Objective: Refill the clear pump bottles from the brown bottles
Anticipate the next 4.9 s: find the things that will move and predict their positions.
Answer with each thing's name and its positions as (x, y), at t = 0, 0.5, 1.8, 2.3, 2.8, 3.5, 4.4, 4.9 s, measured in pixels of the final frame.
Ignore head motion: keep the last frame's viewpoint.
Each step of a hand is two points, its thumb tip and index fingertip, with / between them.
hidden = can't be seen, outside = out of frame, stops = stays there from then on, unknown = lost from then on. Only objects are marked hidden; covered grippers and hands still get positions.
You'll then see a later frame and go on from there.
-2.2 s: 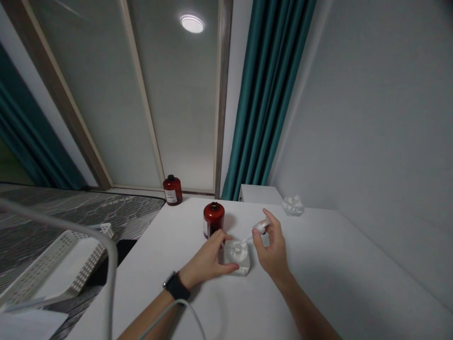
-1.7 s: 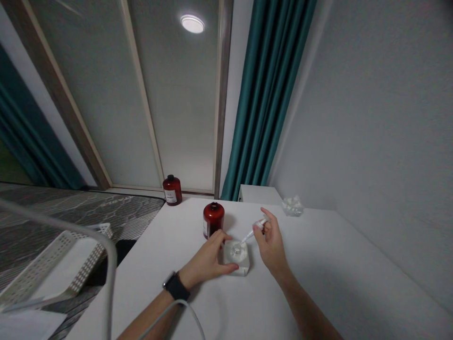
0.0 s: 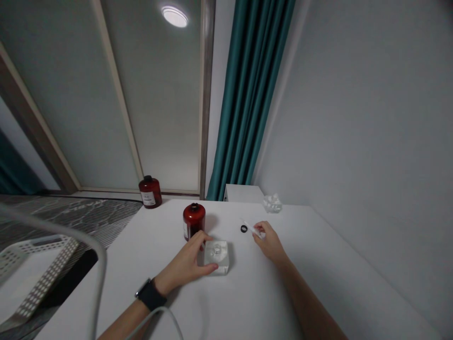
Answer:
clear square bottle: (217, 257) (217, 257) (216, 257) (217, 257) (216, 256) (217, 256) (217, 254) (222, 248)
brown bottle with white label: (194, 221) (194, 221) (194, 221) (194, 221) (194, 221) (194, 221) (190, 241) (195, 248)
left hand: (212, 264)/(213, 245) (213, 264)/(214, 245) (213, 263)/(213, 246) (214, 264)/(214, 244) (213, 261)/(214, 243) (195, 225)/(185, 203) (200, 248)/(193, 220) (205, 256)/(197, 227)
right hand: (255, 235)/(254, 230) (260, 238)/(257, 233) (256, 239)/(252, 224) (235, 244)/(233, 227) (222, 271)/(220, 239) (223, 266)/(222, 234) (217, 269)/(217, 238) (218, 263)/(227, 225)

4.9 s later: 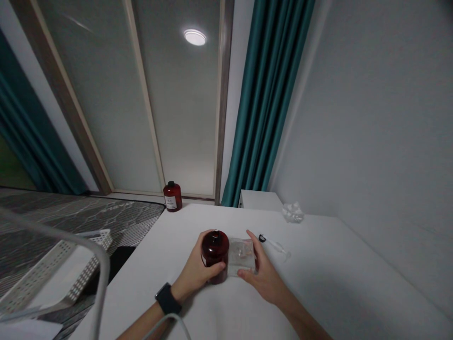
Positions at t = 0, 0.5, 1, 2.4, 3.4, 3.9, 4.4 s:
right hand: (237, 272)/(245, 233) (235, 272)/(244, 240) (239, 274)/(245, 241) (243, 267)/(251, 225) (241, 272)/(238, 248) stops

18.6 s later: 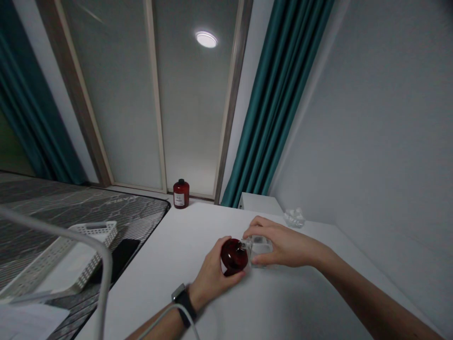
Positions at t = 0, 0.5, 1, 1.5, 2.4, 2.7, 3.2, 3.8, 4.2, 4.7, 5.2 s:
clear square bottle: (260, 246) (260, 247) (259, 245) (258, 244) (257, 243) (257, 243) (256, 241) (254, 237) stops
left hand: (238, 272)/(233, 240) (238, 270)/(233, 239) (238, 270)/(232, 239) (237, 268)/(230, 237) (237, 267)/(230, 237) (237, 267)/(229, 237) (237, 265)/(229, 236) stops
right hand: (254, 263)/(242, 242) (254, 263)/(242, 242) (253, 263)/(241, 241) (251, 261)/(240, 240) (252, 260)/(240, 239) (251, 259)/(239, 239) (250, 257)/(239, 238) (248, 254)/(238, 238) stops

